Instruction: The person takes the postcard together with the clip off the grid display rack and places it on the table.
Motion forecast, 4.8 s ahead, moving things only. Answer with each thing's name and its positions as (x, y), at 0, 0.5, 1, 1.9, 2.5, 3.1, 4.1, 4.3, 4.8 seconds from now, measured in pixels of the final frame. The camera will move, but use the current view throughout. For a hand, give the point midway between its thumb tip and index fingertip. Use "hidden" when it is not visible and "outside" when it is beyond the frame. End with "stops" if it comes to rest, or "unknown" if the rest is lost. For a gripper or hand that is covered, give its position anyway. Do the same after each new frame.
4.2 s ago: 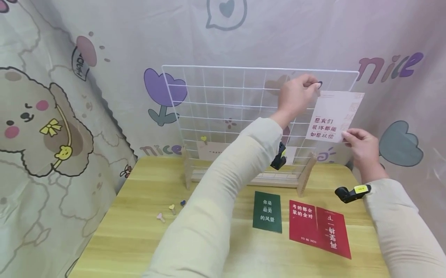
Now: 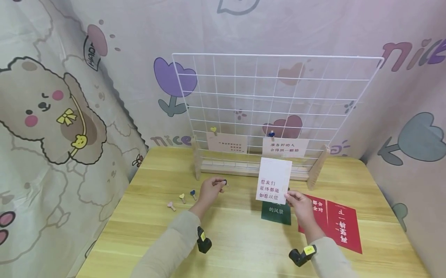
pale pink portrait postcard with red text: (274, 181) (264, 188) (256, 190) (242, 191) (240, 196) stops
wooden clip with blue heart: (224, 184) (218, 190) (211, 191) (208, 188) (209, 190) stops
left hand: (220, 182) (213, 190) (206, 190) (203, 188) (204, 189) (205, 190) (202, 192) (201, 192) (201, 187)
right hand: (283, 195) (272, 203) (264, 205) (250, 204) (249, 207) (249, 209) (249, 209) (249, 208) (253, 202)

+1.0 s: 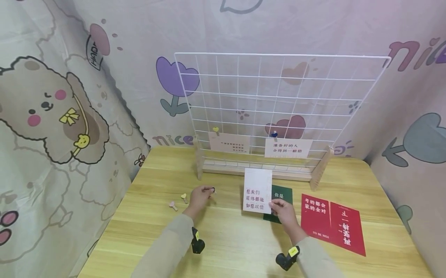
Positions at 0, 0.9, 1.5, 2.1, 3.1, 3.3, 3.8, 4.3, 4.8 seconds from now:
pale pink portrait postcard with red text: (258, 191) (244, 192) (242, 196) (243, 198) stops
left hand: (208, 191) (205, 188) (206, 189) (207, 190) (204, 192) (203, 192) (203, 187) (211, 182) (225, 177)
right hand: (266, 206) (252, 205) (251, 207) (251, 210) (251, 210) (251, 209) (255, 202) (268, 194) (281, 187)

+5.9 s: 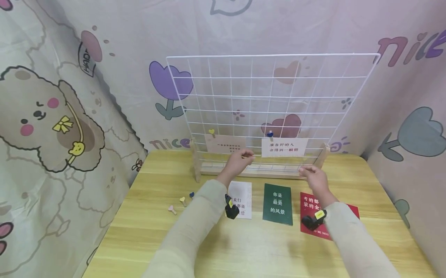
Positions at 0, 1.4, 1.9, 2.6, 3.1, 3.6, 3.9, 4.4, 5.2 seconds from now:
left hand: (251, 157) (266, 136) (268, 136) (269, 134) stops
right hand: (297, 168) (303, 154) stops

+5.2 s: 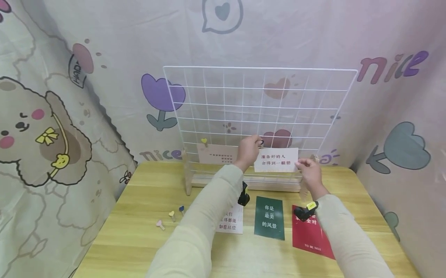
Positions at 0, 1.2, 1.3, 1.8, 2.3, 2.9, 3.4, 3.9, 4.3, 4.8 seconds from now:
white landscape postcard with red text: (276, 160) (277, 165) (276, 166) (276, 172) (276, 178) (273, 189) (267, 199) (260, 210) (257, 219) (252, 232)
wooden clip with blue heart: (261, 143) (254, 149) (253, 150) (248, 155) (243, 164) (237, 177) (230, 192) (223, 203) (216, 215) (207, 229)
left hand: (258, 143) (250, 147) (249, 149) (246, 154) (240, 163) (234, 177) (225, 191) (218, 203) (211, 215) (202, 229)
right hand: (294, 164) (295, 171) (295, 171) (294, 177) (294, 184) (291, 195) (285, 205) (277, 215) (274, 224) (270, 237)

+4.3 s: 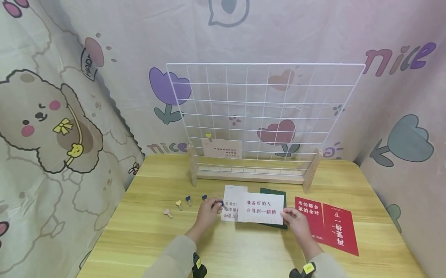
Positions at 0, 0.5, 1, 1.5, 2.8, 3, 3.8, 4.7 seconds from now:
white landscape postcard with red text: (261, 208) (256, 220) (252, 229) (248, 236) (242, 242) stops
wooden clip with blue heart: (222, 205) (213, 217) (206, 225) (191, 225) (179, 227) stops
left hand: (217, 205) (208, 217) (199, 224) (184, 226) (171, 229) (171, 229) (171, 230) (171, 219)
right hand: (277, 214) (273, 226) (270, 234) (265, 242) (259, 248) (260, 248) (260, 247) (261, 233)

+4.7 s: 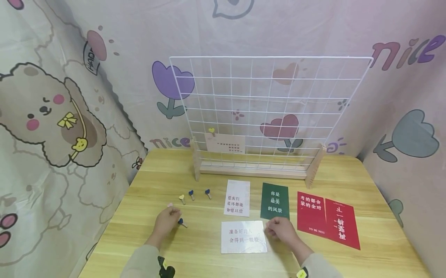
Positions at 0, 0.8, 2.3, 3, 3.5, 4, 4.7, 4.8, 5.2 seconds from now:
left hand: (175, 213) (180, 198) (194, 159) (198, 145) (202, 135) (206, 130) (209, 129) stops
right hand: (264, 228) (264, 205) (256, 175) (250, 164) (247, 158) (245, 155) (244, 150) stops

